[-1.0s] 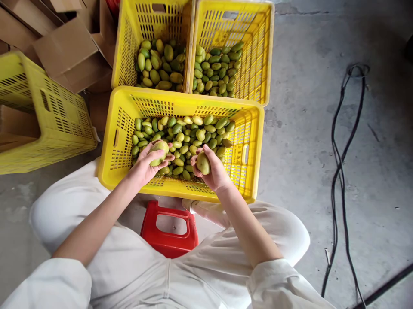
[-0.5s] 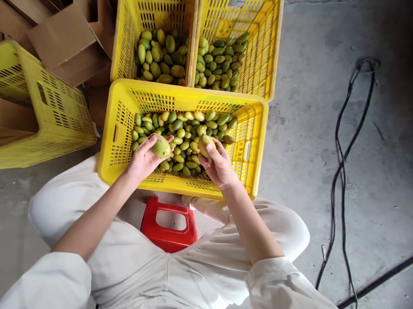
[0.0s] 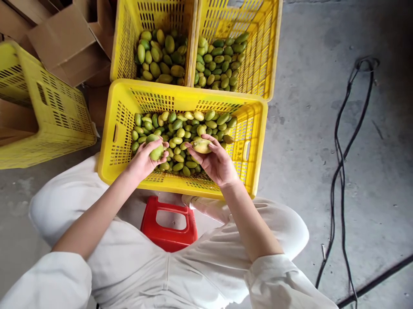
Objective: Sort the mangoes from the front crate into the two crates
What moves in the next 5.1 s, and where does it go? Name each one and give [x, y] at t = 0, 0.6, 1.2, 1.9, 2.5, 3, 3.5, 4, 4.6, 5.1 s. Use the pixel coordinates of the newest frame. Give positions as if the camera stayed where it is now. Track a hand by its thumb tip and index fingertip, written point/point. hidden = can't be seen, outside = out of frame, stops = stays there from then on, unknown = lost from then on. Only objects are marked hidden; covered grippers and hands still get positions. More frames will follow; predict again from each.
large light green mango: [155, 148] [156, 146] [161, 144] [155, 141] [158, 145] [157, 138] [158, 142] [154, 145] [157, 144] [166, 141]
small yellowish mango: [202, 145] [211, 154] [204, 149] [212, 148] [207, 145] [206, 144] [216, 150] [209, 149] [206, 146] [205, 146]
left hand: [164, 139]/[160, 141] [166, 140]/[164, 139] [157, 133]/[164, 135] [154, 129]/[151, 136] [153, 135]/[158, 136] [155, 128]/[158, 131] [157, 130]/[154, 135] [156, 133]/[159, 134] [161, 134]/[162, 136] [165, 136]/[164, 134]
right hand: [208, 142]/[204, 137] [204, 149]/[206, 145] [206, 145]/[199, 138] [221, 133]/[205, 142] [208, 146]/[207, 132] [209, 141]/[202, 135] [226, 132]/[207, 148] [210, 141]/[203, 133] [208, 142]/[201, 135] [204, 146]/[205, 141]

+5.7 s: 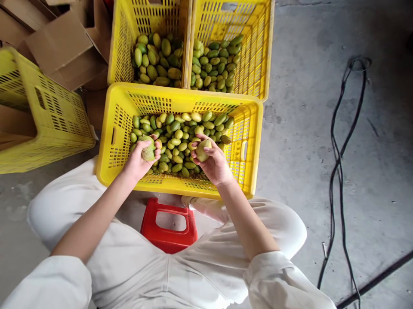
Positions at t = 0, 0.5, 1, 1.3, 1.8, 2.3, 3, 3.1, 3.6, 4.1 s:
large light green mango: [148, 149] [152, 145] [155, 144] [153, 139] [157, 141] [153, 146] [151, 139] [151, 138] [148, 147] [158, 146]
small yellowish mango: [203, 150] [201, 148] [198, 147] [198, 148] [200, 146] [208, 146] [204, 146] [203, 145] [217, 151] [200, 147]
left hand: [154, 134]/[152, 138] [154, 135]/[152, 138] [154, 137]/[156, 135] [150, 131]/[155, 132] [153, 133]/[152, 136] [150, 134]/[156, 135] [148, 126]/[153, 132] [147, 125]/[151, 133] [152, 137]/[148, 136] [153, 136]/[160, 136]
right hand: [202, 146]/[198, 137] [199, 151]/[199, 138] [195, 150]/[195, 133] [197, 147]/[201, 145] [208, 142]/[203, 140] [210, 139]/[208, 138] [203, 145]/[200, 133] [202, 146]/[201, 132] [223, 134]/[209, 147] [199, 148]/[200, 137]

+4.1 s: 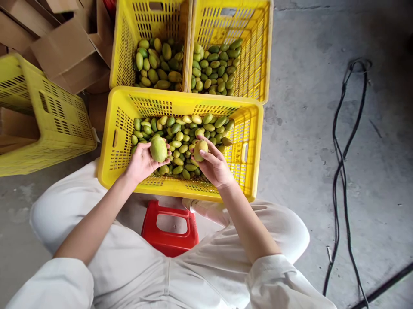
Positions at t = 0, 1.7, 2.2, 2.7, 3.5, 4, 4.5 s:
large light green mango: [159, 149] [169, 164] [146, 155] hidden hidden hidden hidden
long green mango: hidden hidden hidden hidden hidden [162, 161] [157, 173]
left hand: [154, 139]/[161, 139] [170, 156]/[169, 158] [143, 146]/[141, 146] [135, 62]/[140, 61] [160, 129]/[154, 125] [162, 164]/[163, 155] [162, 172]/[152, 164]
right hand: [199, 151]/[201, 140] [221, 95]/[218, 99] [186, 176]/[186, 173] [186, 178]/[183, 182] [182, 180]/[182, 185] [180, 177]/[180, 180] [213, 163]/[217, 163]

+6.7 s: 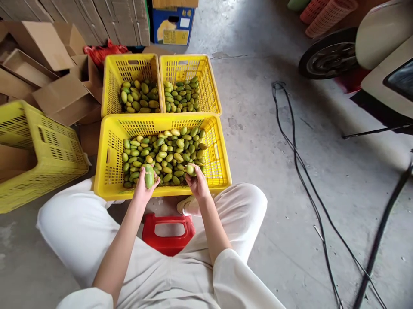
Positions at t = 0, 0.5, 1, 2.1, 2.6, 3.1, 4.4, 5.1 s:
long green mango: [149, 176] [152, 173] [149, 176] [152, 181] [155, 179] [152, 181] [150, 182] [156, 181]
small green mango: [191, 170] [192, 175] [185, 172] [183, 176] [180, 176] [189, 177] [187, 176] [188, 180]
left hand: [144, 163]/[151, 166] [148, 169]/[154, 166] [144, 166]/[149, 167] [153, 173]/[149, 173] [151, 175]/[152, 168] [157, 173]/[153, 172] [154, 174]/[150, 174] [151, 173]/[155, 170]
right hand: [194, 166]/[191, 167] [194, 164]/[191, 169] [188, 170]/[185, 162] [181, 175]/[183, 169] [184, 172]/[182, 168] [190, 169]/[187, 167] [182, 174]/[182, 171] [184, 171]/[189, 172]

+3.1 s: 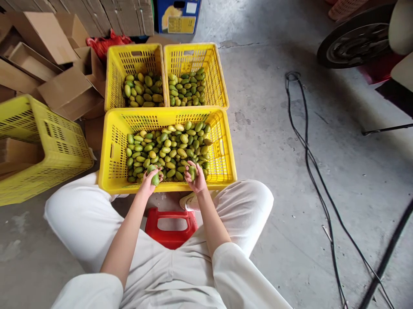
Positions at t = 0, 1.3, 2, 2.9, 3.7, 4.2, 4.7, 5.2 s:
long green mango: [154, 176] [153, 177] [159, 176] [157, 175] [156, 174] [162, 172] [151, 176] [156, 172]
left hand: [159, 168]/[156, 167] [157, 169]/[153, 169] [154, 168]/[158, 165] [162, 173]/[160, 163] [161, 172]/[159, 167] [160, 169]/[161, 165] [149, 162]/[152, 170] [153, 166]/[156, 167]
right hand: [193, 165]/[190, 163] [184, 170]/[185, 167] [187, 166]/[192, 168] [186, 168]/[191, 168] [187, 166]/[187, 164] stops

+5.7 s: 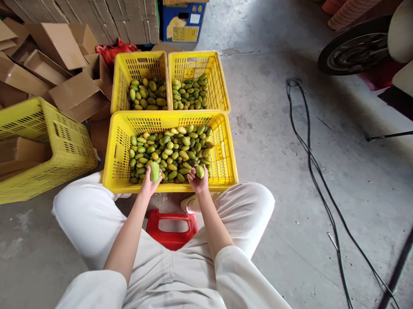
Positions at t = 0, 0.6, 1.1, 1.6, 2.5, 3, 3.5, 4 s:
left hand: [150, 161]/[156, 166] [152, 163]/[154, 167] [144, 161]/[150, 168] [164, 170]/[158, 168] [157, 168]/[157, 168] [156, 162]/[161, 164] stops
right hand: [201, 161]/[196, 167] [199, 160]/[195, 167] [194, 164]/[194, 162] [196, 163]/[196, 167] [196, 162]/[196, 165] [201, 161]/[197, 165] [193, 163]/[196, 165] [199, 160]/[196, 165]

